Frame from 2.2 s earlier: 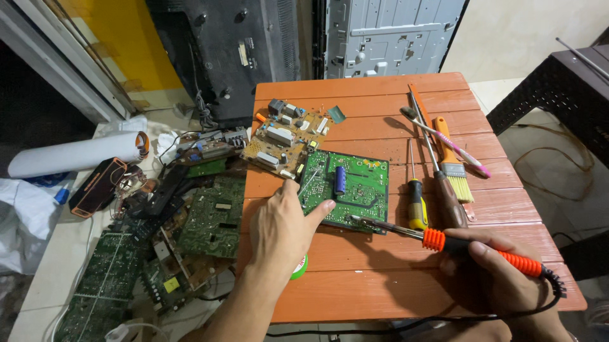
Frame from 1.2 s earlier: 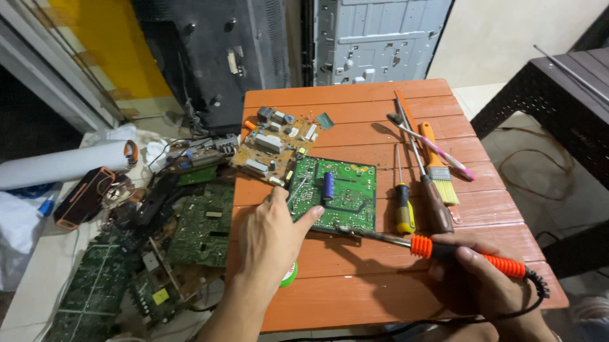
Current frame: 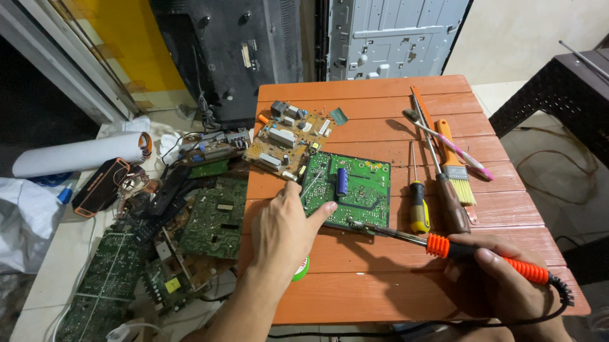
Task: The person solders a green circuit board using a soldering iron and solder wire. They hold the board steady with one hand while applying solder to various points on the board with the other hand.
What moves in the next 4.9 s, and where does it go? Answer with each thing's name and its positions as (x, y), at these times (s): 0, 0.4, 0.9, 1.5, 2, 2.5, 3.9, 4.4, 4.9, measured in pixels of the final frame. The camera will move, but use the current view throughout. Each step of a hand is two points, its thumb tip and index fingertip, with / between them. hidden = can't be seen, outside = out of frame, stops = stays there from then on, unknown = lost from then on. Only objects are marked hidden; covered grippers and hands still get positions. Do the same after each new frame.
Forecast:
silver solder wire: (311, 182) (312, 183) (312, 183) (311, 183) (313, 182) (304, 177) (340, 233) (339, 230) (334, 215)
left hand: (333, 205)/(299, 192) (333, 205)/(300, 196) (333, 204)/(299, 193) (332, 204)/(298, 192) (333, 205)/(301, 198) (306, 190)/(297, 183) (332, 244)/(325, 255) (331, 242)/(322, 253) (315, 215)/(312, 220)
right hand: (484, 255)/(453, 240) (481, 255)/(452, 241) (484, 254)/(456, 240) (482, 250)/(454, 238) (479, 249)/(453, 233) (473, 252)/(454, 236) (470, 252)/(449, 239) stops

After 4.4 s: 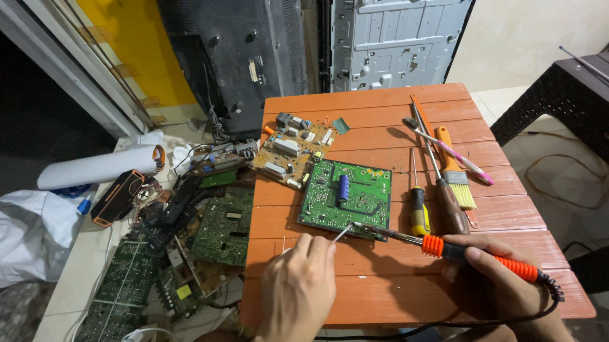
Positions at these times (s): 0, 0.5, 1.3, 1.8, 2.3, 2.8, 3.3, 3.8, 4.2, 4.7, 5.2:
silver solder wire: (341, 235) (335, 220) (336, 227) (335, 222) (304, 189) (307, 193) hidden hidden hidden hidden hidden
left hand: (332, 246)/(324, 257) (317, 220)/(314, 225) (308, 221)/(320, 225) (300, 227)/(310, 233) (333, 212)/(297, 201) (334, 215)/(302, 204) stops
right hand: (470, 254)/(448, 240) (469, 255)/(446, 241) (471, 253)/(451, 238) (471, 253)/(451, 240) (471, 253)/(450, 239) (477, 257)/(450, 244) (476, 256)/(452, 244) (481, 257)/(455, 244) (479, 257)/(454, 245) (478, 255)/(449, 243) (483, 254)/(453, 243)

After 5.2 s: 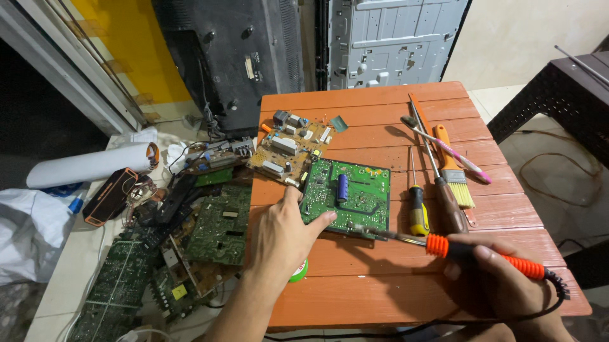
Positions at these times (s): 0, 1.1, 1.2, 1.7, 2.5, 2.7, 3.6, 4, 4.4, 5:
left hand: (333, 214)/(300, 206) (332, 214)/(299, 206) (334, 214)/(300, 205) (302, 207)/(302, 211) (321, 255)/(326, 252) (323, 253)/(327, 252) (331, 246)/(327, 257) (327, 252)/(328, 242) (328, 252)/(327, 241) (331, 242)/(323, 252)

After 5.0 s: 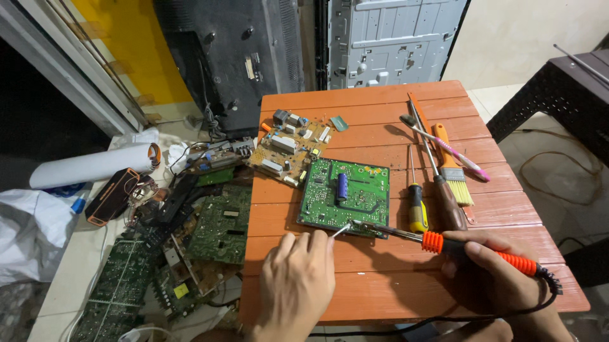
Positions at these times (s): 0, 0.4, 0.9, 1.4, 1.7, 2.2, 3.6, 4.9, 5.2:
silver solder wire: (340, 231) (342, 232) (341, 233) (341, 232) (340, 233) (342, 232) (340, 231) (314, 194) (314, 195)
left hand: (331, 240)/(323, 251) (330, 241)/(322, 252) (332, 241)/(324, 255) (327, 248)/(326, 255) (328, 248)/(324, 246) (331, 242)/(324, 254) (329, 242)/(321, 256) (335, 216)/(301, 201) (335, 215)/(302, 203)
right hand: (471, 249)/(448, 236) (470, 252)/(446, 238) (471, 250)/(448, 238) (472, 251)/(447, 238) (470, 250)/(448, 238) (473, 248)/(451, 235) (478, 255)/(454, 241) (479, 257)/(454, 243) (479, 259)/(456, 245)

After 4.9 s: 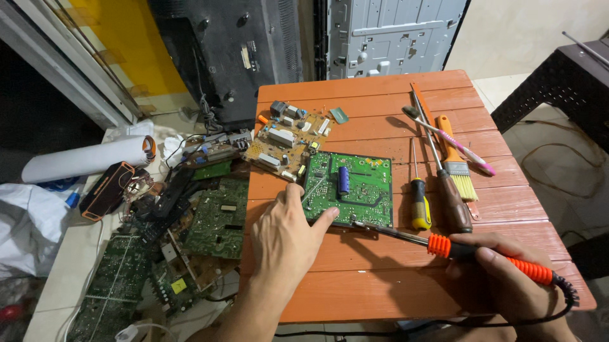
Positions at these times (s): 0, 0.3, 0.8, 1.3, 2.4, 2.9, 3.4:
orange and black soldering iron: (460, 251) (462, 252) (464, 252) (464, 248) (460, 265) stops
right hand: (483, 254)/(458, 239) (483, 255)/(459, 241) (488, 257)/(462, 241) (487, 254)/(462, 236) (477, 278)/(459, 253) (476, 283)/(455, 257) (476, 279)/(453, 255)

